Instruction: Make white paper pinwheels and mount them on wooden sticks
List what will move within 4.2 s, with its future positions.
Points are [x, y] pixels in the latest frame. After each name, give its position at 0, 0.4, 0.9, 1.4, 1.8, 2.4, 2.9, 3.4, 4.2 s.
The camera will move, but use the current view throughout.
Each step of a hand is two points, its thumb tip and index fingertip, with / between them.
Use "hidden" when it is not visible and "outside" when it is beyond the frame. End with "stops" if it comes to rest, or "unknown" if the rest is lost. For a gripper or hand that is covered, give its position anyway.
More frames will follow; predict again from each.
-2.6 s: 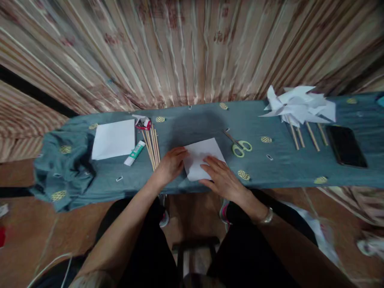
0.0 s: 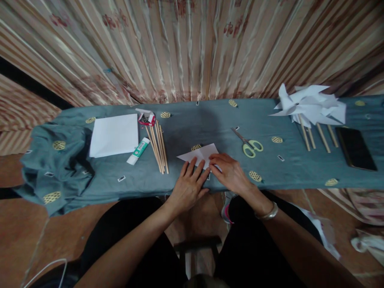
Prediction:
white square paper sheet: [202, 156] [204, 156] [206, 159] [209, 159] [210, 159] [198, 159] [190, 161] [193, 161] [193, 161]
left hand: [208, 190]/[211, 169] [201, 188]/[203, 167] [201, 188]/[200, 166] [200, 186]/[204, 169] [201, 187]/[204, 169] [203, 188]/[206, 170] [198, 192]/[199, 171] [196, 194]/[197, 173] [195, 192]/[197, 173]
right hand: [211, 165]/[208, 168] [213, 173]/[203, 169] [227, 184]/[216, 179] [240, 187]/[231, 171] [229, 187]/[223, 170] [208, 161]/[201, 155] [188, 156]/[184, 159] [184, 157]/[181, 159] [184, 157]/[179, 152]

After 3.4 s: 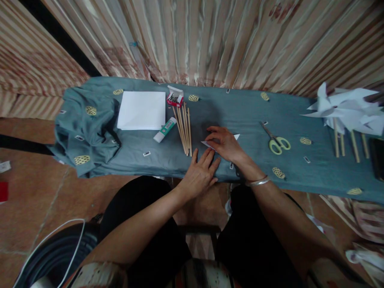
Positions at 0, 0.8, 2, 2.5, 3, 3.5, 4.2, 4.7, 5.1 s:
left hand: [216, 179]/[220, 159] [215, 177]/[219, 159] [215, 175]/[219, 151] [213, 173]/[218, 151] [213, 174]/[222, 153] stops
right hand: [208, 141]/[204, 143] [208, 142]/[204, 136] [236, 158]/[224, 149] [235, 164]/[223, 153] [237, 164]/[225, 154] [231, 161]/[227, 148] [230, 165]/[226, 153] [233, 161]/[229, 148] [232, 152]/[231, 140]

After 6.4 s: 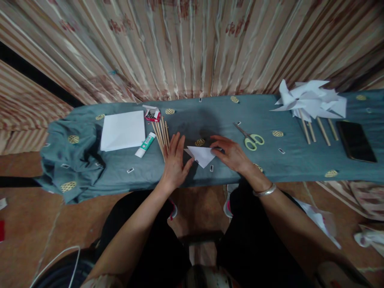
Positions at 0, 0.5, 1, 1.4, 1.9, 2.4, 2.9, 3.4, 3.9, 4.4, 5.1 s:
white square paper sheet: [202, 155] [203, 156] [208, 140] [206, 144] [204, 143] [205, 144] [208, 144] [208, 134] [210, 134] [202, 131] [191, 123]
left hand: [193, 158]/[185, 136] [196, 145]/[188, 132] [207, 150]/[202, 142] [205, 152]/[199, 137] [202, 149]/[197, 133] [202, 151]/[197, 134] [204, 152]/[200, 135] [216, 156]/[208, 137] [209, 146]/[205, 137] [190, 134]/[192, 134] [178, 124]/[177, 123]
right hand: [213, 150]/[208, 149] [211, 153]/[209, 154] [221, 146]/[216, 145] [226, 139]/[225, 130] [224, 140]/[222, 143] [225, 140]/[222, 142] [224, 140]/[222, 142] [218, 142]/[215, 143] [212, 146]/[211, 149] [221, 146]/[222, 148] [250, 144]/[249, 137]

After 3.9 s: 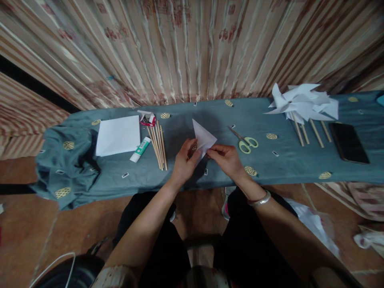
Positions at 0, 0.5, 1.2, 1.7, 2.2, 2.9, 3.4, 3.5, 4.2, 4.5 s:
white square paper sheet: [203, 138] [196, 135] [184, 128] [178, 122] [179, 118] [194, 129] [178, 119] [175, 117] [186, 122] [186, 123]
green-handled scissors: [243, 141] [243, 141] [242, 141] [205, 157] [205, 155] [213, 139] [206, 162] stops
left hand: [202, 150]/[199, 141] [184, 138]/[186, 138] [170, 130]/[171, 128] [180, 135]/[173, 129] [180, 133]/[174, 128] [196, 143]/[188, 139] [184, 134]/[174, 127] [184, 134]/[174, 127] [190, 139]/[183, 133] [190, 139]/[183, 132]
right hand: [205, 151]/[204, 154] [215, 149]/[216, 152] [244, 147]/[244, 140] [210, 159]/[206, 159] [204, 159]/[201, 156] [205, 145]/[208, 142] [206, 171]/[202, 167] stops

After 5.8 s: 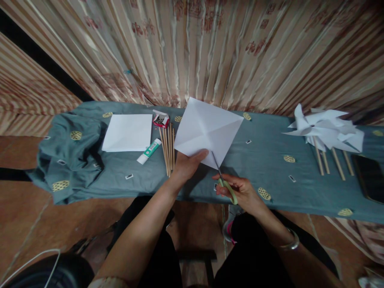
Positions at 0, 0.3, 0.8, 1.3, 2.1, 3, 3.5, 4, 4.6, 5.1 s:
white square paper sheet: [207, 133] [208, 134] [210, 136] [214, 138] [215, 141] [216, 142] [204, 134] [229, 161] [233, 145] [213, 143]
green-handled scissors: [221, 176] [221, 176] [222, 176] [224, 176] [225, 175] [224, 175] [226, 184] [268, 153] [264, 153] [247, 157]
left hand: [208, 150]/[201, 139] [210, 151]/[201, 139] [212, 153]/[203, 145] [214, 156]/[205, 146] [215, 159]/[207, 151] [217, 160]/[210, 154] [207, 150]/[197, 140] [221, 177]/[218, 166] [217, 154]/[223, 151] [204, 144]/[207, 144]
right hand: [217, 189]/[212, 181] [218, 189]/[212, 181] [218, 188]/[212, 179] [218, 186]/[213, 181] [220, 186]/[219, 186] [219, 185]/[218, 185] [227, 195]/[220, 190] [265, 160]/[253, 154] [247, 154]/[250, 154] [235, 162]/[232, 159]

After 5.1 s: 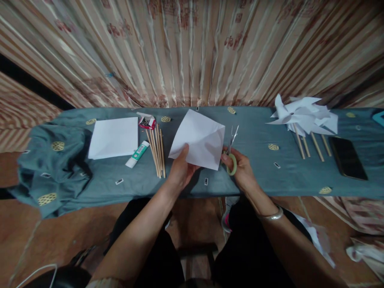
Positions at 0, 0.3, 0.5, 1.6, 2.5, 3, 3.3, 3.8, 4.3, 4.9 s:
white square paper sheet: [199, 140] [183, 128] [187, 128] [192, 131] [192, 132] [195, 134] [195, 134] [197, 135] [198, 136] [201, 138]
green-handled scissors: [230, 150] [220, 171] [219, 173] [217, 173] stops
left hand: [189, 142]/[193, 142] [173, 134]/[177, 131] [175, 133]/[179, 131] [180, 137]/[184, 135] [180, 138]/[184, 137] [183, 140]/[188, 139] [183, 139]/[188, 138] [184, 140]/[189, 140] [186, 142]/[191, 141] [188, 143]/[192, 143]
right hand: [219, 156]/[218, 154] [216, 177]/[210, 174] [213, 184]/[210, 181] [211, 185]/[209, 182] [208, 188]/[209, 182] [209, 185]/[208, 182] [208, 187]/[209, 181] [208, 186]/[208, 179] [207, 185]/[205, 171] [206, 183]/[204, 167]

